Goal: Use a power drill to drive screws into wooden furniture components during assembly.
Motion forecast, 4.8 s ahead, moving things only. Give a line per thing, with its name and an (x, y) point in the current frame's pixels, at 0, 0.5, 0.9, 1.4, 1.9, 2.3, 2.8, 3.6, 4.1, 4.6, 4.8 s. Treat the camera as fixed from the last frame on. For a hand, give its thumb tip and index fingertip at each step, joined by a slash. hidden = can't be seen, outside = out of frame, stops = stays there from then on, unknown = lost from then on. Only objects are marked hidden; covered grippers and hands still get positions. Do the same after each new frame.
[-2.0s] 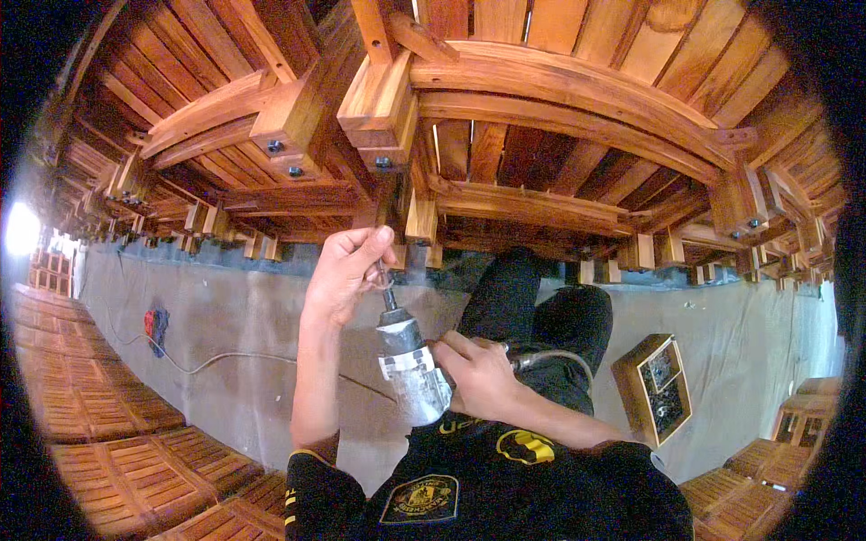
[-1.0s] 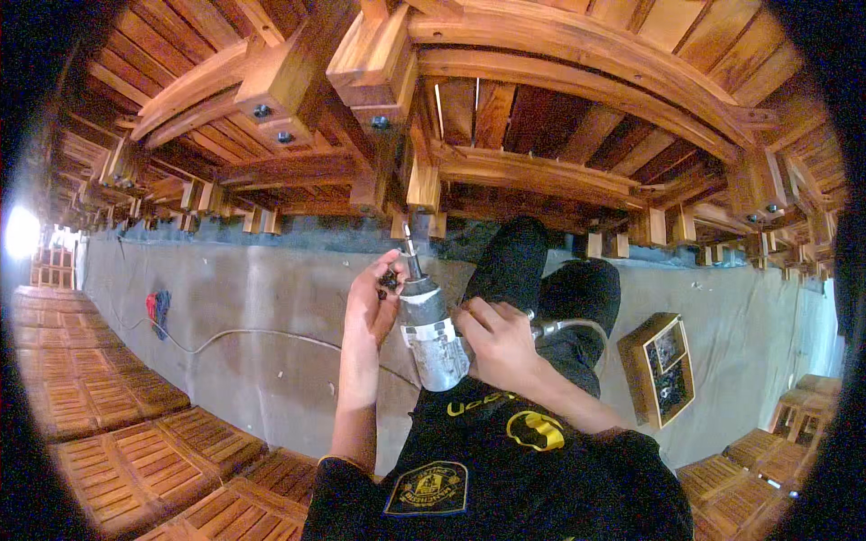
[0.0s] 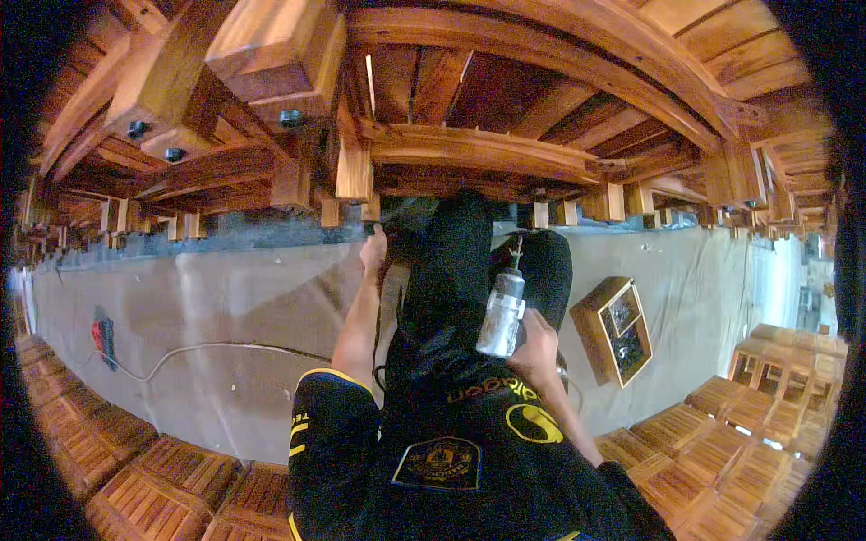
silver pneumatic drill with air hose: (502, 315) (484, 307) (462, 330) (463, 335) (458, 339) (461, 338) (457, 341) stops
handful of black plastic feet and screws: (372, 272) (388, 250) (431, 250) hidden hidden hidden (372, 285) (414, 257) hidden hidden hidden
left hand: (381, 235)/(377, 233) (391, 228)/(392, 235) (450, 218)/(461, 223) (471, 225)/(466, 242) (460, 230)/(460, 248) (419, 245)/(430, 253) (373, 259)/(386, 262) (435, 222)/(443, 233) (443, 230)/(443, 241) (442, 238)/(438, 246) (436, 237)/(436, 243)
right hand: (503, 335)/(516, 314) (500, 323)/(503, 302) (489, 342)/(486, 317) (493, 347)/(491, 324) (486, 349)/(483, 325) (486, 349)/(483, 326) (482, 348)/(479, 326) (482, 352)/(480, 327) stops

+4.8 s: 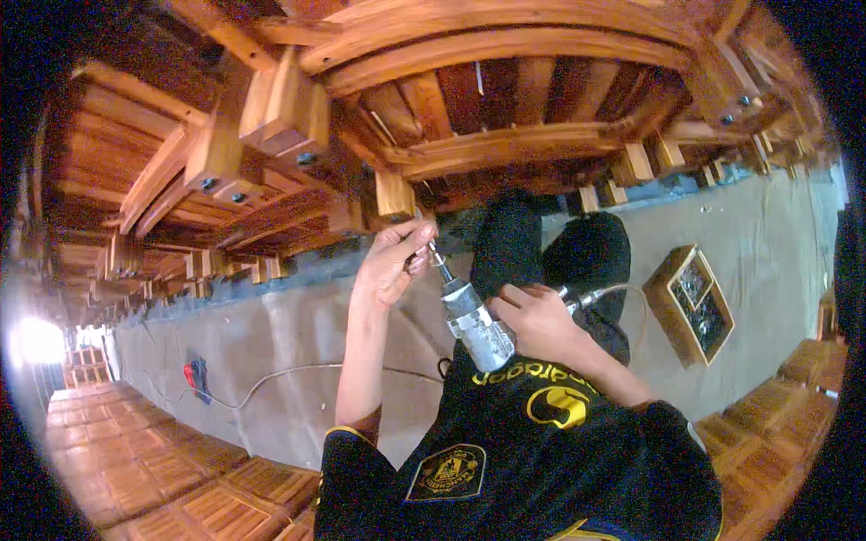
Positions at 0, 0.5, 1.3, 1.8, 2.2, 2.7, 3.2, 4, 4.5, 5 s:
silver pneumatic drill with air hose: (475, 326) (477, 319) (481, 315) (484, 306) (483, 315) (480, 310) (480, 303) (479, 298) (478, 295) (471, 294)
black plastic foot with screw: hidden (421, 237) (425, 179) (440, 163) (439, 139) stops
left hand: (428, 229)/(433, 235) (430, 220)/(437, 227) (450, 173)/(437, 196) (429, 179)/(432, 211) (536, 399)/(509, 386) (509, 372)/(504, 368) (499, 365)/(501, 367) (503, 356)/(501, 369) (517, 370)/(503, 364) (503, 354)/(493, 356)
right hand: (505, 327)/(499, 310) (515, 319)/(501, 300) (523, 328)/(513, 295) (526, 329)/(515, 284) (502, 349)/(497, 300) (495, 349)/(492, 305) (493, 349)/(487, 295) (494, 339)/(493, 292) (495, 338)/(491, 290) (485, 340)/(488, 287)

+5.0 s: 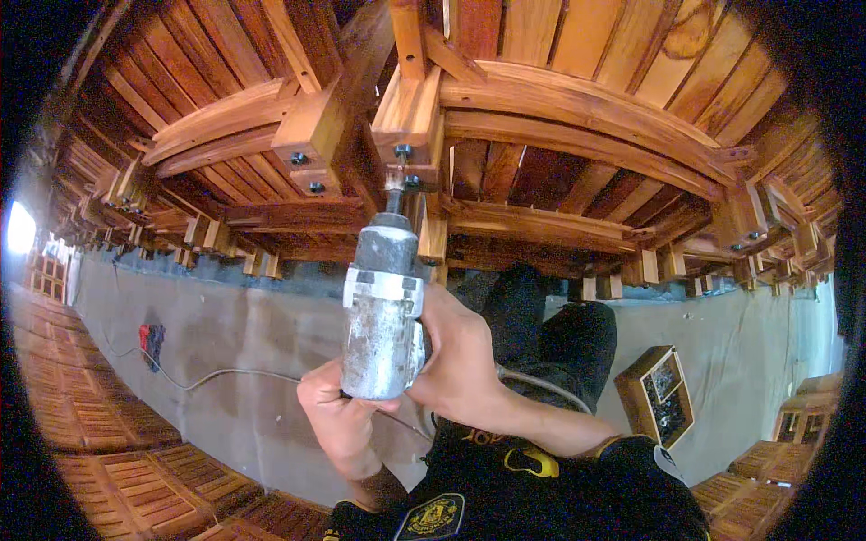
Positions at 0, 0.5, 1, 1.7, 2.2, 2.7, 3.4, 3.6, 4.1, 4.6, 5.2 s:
silver pneumatic drill with air hose: (383, 306) (384, 300) (408, 334) (393, 303) (383, 304) (369, 312) (379, 311) (378, 312) (376, 310) (375, 304) (376, 302)
left hand: (396, 382)/(386, 379) (398, 388)/(383, 376) (336, 327)/(357, 327) (410, 374)/(385, 341) (390, 371)/(374, 344) (361, 383)/(359, 345) (382, 383)/(373, 356) (377, 387)/(368, 345) (373, 388)/(370, 341) (375, 374)/(375, 336) (366, 377)/(367, 340)
right hand: (381, 355)/(399, 301) (389, 347)/(406, 301) (426, 371)/(428, 326) (412, 357)/(422, 288) (416, 363)/(421, 302) (398, 373)/(407, 304) (392, 361)/(400, 308) (396, 362)/(405, 315) (387, 360)/(398, 310) (392, 349)/(398, 299) (394, 347)/(401, 298)

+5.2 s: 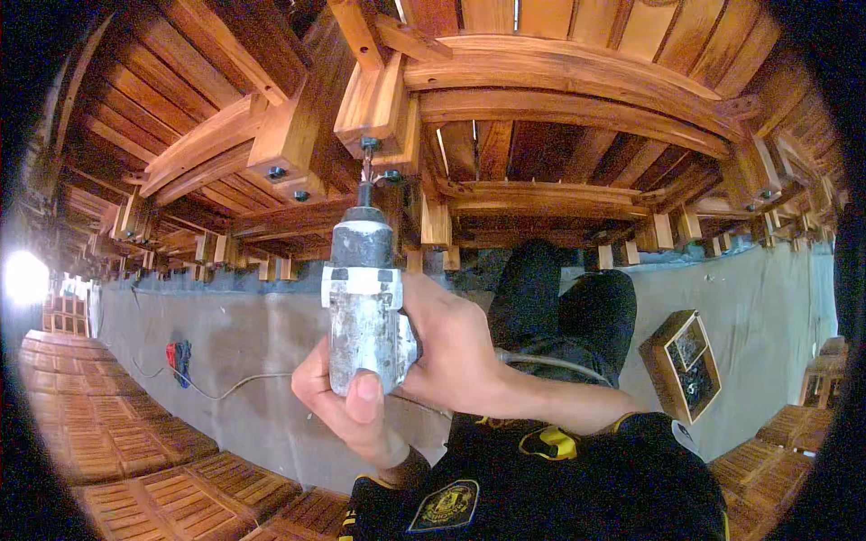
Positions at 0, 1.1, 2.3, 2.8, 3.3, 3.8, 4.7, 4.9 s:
silver pneumatic drill with air hose: (365, 304) (455, 381) (468, 368) (479, 373) (475, 380) (470, 380) (462, 317) (401, 289)
handful of black plastic feet and screws: hidden (383, 307) (411, 324) (405, 306) (409, 296) (410, 297) hidden hidden
left hand: (357, 385)/(364, 341) (372, 261)/(396, 256) (408, 297)/(423, 296) (399, 282)/(415, 276) (399, 265)/(418, 263) (404, 252)/(425, 267) (362, 111)/(391, 131) (299, 15)/(356, 39)
right hand: (390, 347)/(391, 297) (493, 399)/(473, 358) (503, 383)/(493, 348) (512, 385)/(500, 353) (509, 389)/(496, 356) (507, 384)/(491, 357) (496, 367)/(477, 306) (460, 351)/(432, 270)

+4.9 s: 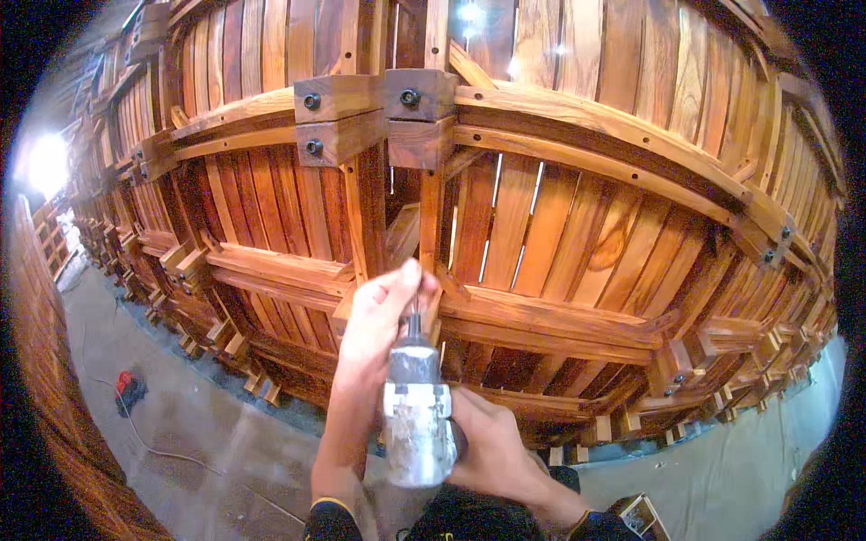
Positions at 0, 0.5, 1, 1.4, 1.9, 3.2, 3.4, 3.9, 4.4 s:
silver pneumatic drill with air hose: (417, 411) (351, 308) (329, 295) (328, 290) (316, 274) (279, 228) (280, 228) (279, 225) (287, 224)
black plastic foot with screw: hidden (391, 146) (406, 155) (404, 156) (407, 148) stops
left hand: (413, 265)/(431, 287) (374, 136)/(410, 165) (399, 140)/(421, 177) (397, 141)/(417, 180) (161, 219)/(207, 254) (118, 33)/(137, 79) (124, 33)/(145, 71) (144, 42)/(166, 71) (140, 14)/(161, 49)
right hand: (437, 451)/(436, 405) (394, 370)/(401, 313) (350, 355)/(364, 296) (336, 354)/(356, 297) (276, 346)/(328, 258) (259, 360)/(302, 273) (257, 356)/(303, 266) (265, 348)/(310, 247) (268, 347)/(314, 254)

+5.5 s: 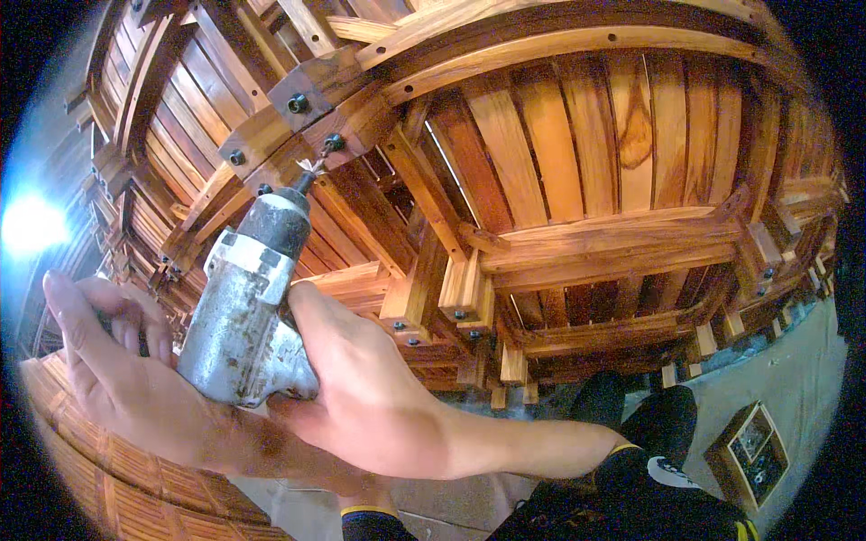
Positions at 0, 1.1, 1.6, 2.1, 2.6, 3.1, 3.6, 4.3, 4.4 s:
silver pneumatic drill with air hose: (246, 298) (540, 407) (664, 455) (659, 436) (736, 490) hidden (706, 524) (680, 532) (680, 534)
handful of black plastic feet and screws: (103, 322) hidden hidden hidden (602, 439) (676, 386) hidden hidden hidden
left hand: (58, 277)/(108, 293) (466, 457)/(511, 454) (627, 427)/(636, 428) (607, 427)/(617, 425) (611, 424)/(618, 425) (693, 373)/(695, 367) (716, 402)/(717, 411) (717, 463)/(711, 462) (723, 458)/(719, 456)
right hand: (289, 386)/(288, 315) (542, 467)/(537, 410) (668, 481)/(679, 454) (641, 463)/(662, 442) (723, 509)/(738, 503) unknown

